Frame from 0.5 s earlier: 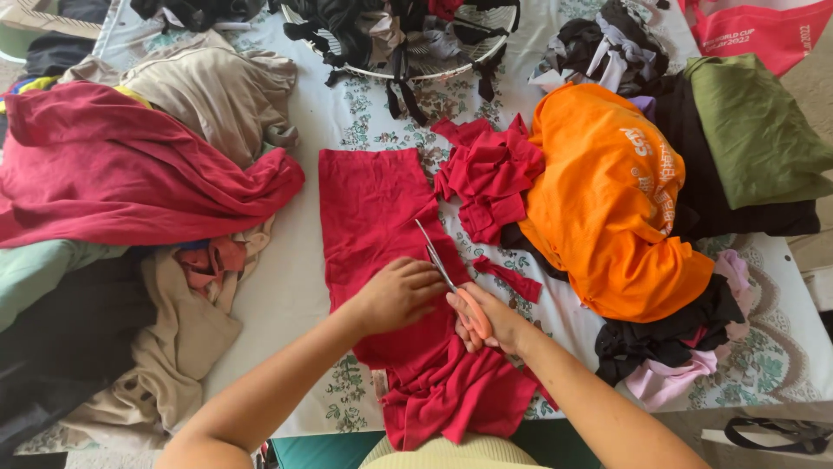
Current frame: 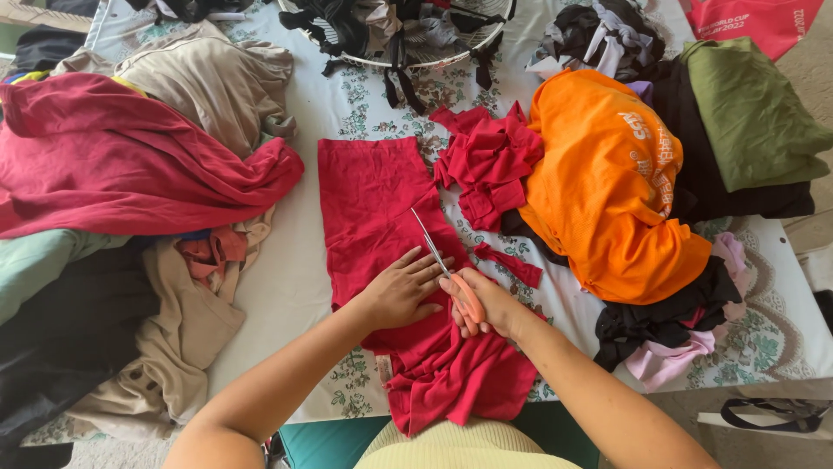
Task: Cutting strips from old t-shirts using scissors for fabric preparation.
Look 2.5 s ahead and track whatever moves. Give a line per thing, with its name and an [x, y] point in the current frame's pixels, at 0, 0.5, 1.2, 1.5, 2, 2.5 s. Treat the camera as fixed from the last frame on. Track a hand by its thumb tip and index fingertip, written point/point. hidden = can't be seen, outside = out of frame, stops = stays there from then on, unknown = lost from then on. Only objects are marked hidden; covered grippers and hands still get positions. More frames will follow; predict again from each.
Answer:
right hand: [445, 280]/[449, 286] [440, 278]/[444, 278] [442, 278]/[449, 287] [441, 275]/[444, 284] [438, 263]/[441, 275] [434, 270]/[438, 276]

